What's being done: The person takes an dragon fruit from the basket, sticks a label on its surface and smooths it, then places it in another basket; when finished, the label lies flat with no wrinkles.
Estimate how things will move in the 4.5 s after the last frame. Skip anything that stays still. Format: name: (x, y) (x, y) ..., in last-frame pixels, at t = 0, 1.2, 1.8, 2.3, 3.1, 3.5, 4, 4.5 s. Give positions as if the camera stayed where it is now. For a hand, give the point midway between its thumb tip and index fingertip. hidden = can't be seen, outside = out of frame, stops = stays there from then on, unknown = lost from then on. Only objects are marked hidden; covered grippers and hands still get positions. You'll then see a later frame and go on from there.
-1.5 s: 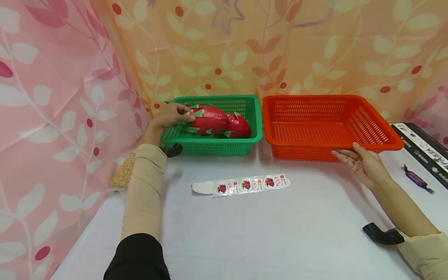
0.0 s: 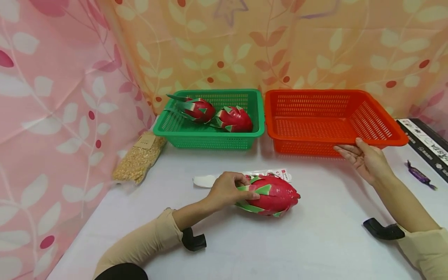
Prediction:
white label backing strip: (244, 175) (244, 175) (246, 178) (249, 174) (274, 156) (265, 154) (257, 153) (254, 154)
dragon fruit sticker label: hidden hidden (230, 181) (233, 176) (261, 154) stops
left hand: (253, 195) (241, 181) (222, 180) (227, 176) (254, 149) (252, 144) stops
right hand: (353, 138) (347, 141) (283, 172) (288, 175) (264, 150) (265, 148) (259, 148) (260, 151)

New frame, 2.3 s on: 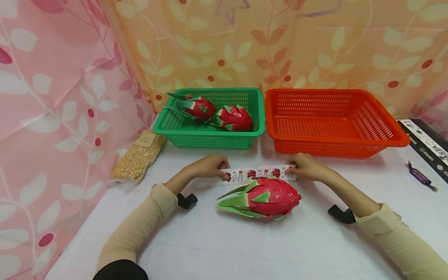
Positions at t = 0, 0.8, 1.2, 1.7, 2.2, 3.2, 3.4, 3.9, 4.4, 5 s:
white label backing strip: (249, 174) (274, 156) (265, 154) (257, 153) (255, 154) (264, 173) stops
dragon fruit sticker label: (233, 176) (261, 154) (265, 154) (264, 153) (265, 155) (269, 148) (269, 147) (269, 151) (271, 144) (290, 192)
dragon fruit sticker label: (257, 173) hidden hidden hidden hidden (272, 173) stops
left hand: (226, 175) (254, 149) (252, 144) (253, 144) (252, 146) (237, 157) (247, 147) (263, 141) (261, 138) (276, 191)
right hand: (288, 175) (265, 150) (265, 148) (260, 148) (261, 151) (269, 137) (268, 137) (266, 140) (283, 141) (297, 182)

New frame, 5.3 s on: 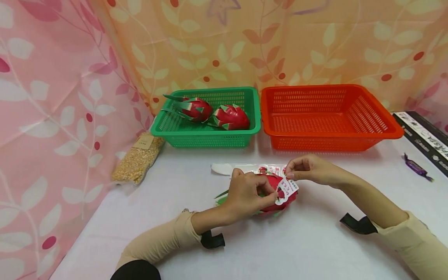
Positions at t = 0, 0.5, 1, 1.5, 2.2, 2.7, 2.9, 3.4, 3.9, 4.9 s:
dragon fruit: (269, 194) (269, 194) (269, 194) (263, 195) (262, 194) (259, 194) (254, 194) (253, 194) (253, 193) (347, 104)
dragon fruit sticker label: (286, 191) (279, 192) (272, 196) (274, 198) (273, 195) (272, 195) (271, 195) (268, 195) (268, 195) (360, 100)
left hand: (275, 196) (265, 197) (259, 195) (268, 199) (260, 196) (254, 191) (231, 162) (193, 133) stops
right hand: (288, 180) (282, 182) (278, 187) (280, 194) (287, 191) (270, 186) (262, 190) (255, 191) (255, 193) (352, 95)

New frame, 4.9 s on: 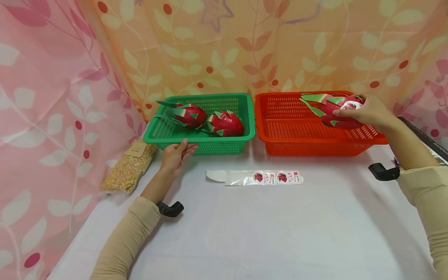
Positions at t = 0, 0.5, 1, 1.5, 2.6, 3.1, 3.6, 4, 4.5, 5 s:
dragon fruit: (339, 110) (338, 123) (332, 127) stops
dragon fruit sticker label: (351, 107) (348, 122) (344, 129) (344, 128) (348, 126) stops
left hand: (187, 140) (188, 140) (188, 140) (188, 141) (206, 130) (213, 100) (218, 109) (221, 116) (219, 116) (219, 112)
right hand: (344, 102) (345, 119) (341, 120) (344, 119) (315, 156) (331, 139) stops

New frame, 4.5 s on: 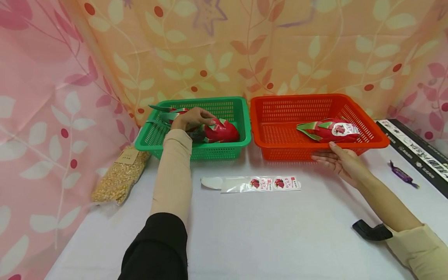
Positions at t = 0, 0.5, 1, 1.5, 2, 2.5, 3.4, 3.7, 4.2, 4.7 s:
dragon fruit: (221, 131) (221, 128) (224, 118) (228, 114) (240, 109) (261, 154) (256, 220) stops
left hand: (214, 121) (213, 116) (212, 105) (217, 99) (229, 95) (254, 138) (251, 205) (253, 204) (244, 187) (242, 181)
right hand: (328, 143) (329, 143) (329, 143) (328, 143) (327, 144) (328, 144) (328, 144) (328, 144) (321, 150) (281, 179)

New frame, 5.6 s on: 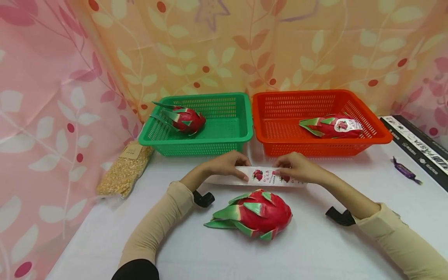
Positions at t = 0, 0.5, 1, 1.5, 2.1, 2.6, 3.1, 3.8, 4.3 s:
white label backing strip: (253, 175) (255, 165) (253, 165) (250, 174) (247, 176) stops
dragon fruit sticker label: (263, 176) (266, 165) (265, 165) (277, 160) (274, 162) (269, 161) (283, 195) (282, 218) (274, 213)
left hand: (249, 177) (252, 160) (251, 159) (243, 168) (260, 155) (263, 154) (270, 195) (272, 225) (263, 218)
right hand: (275, 173) (265, 159) (265, 160) (277, 149) (274, 153) (278, 154) (291, 183) (284, 204) (279, 202)

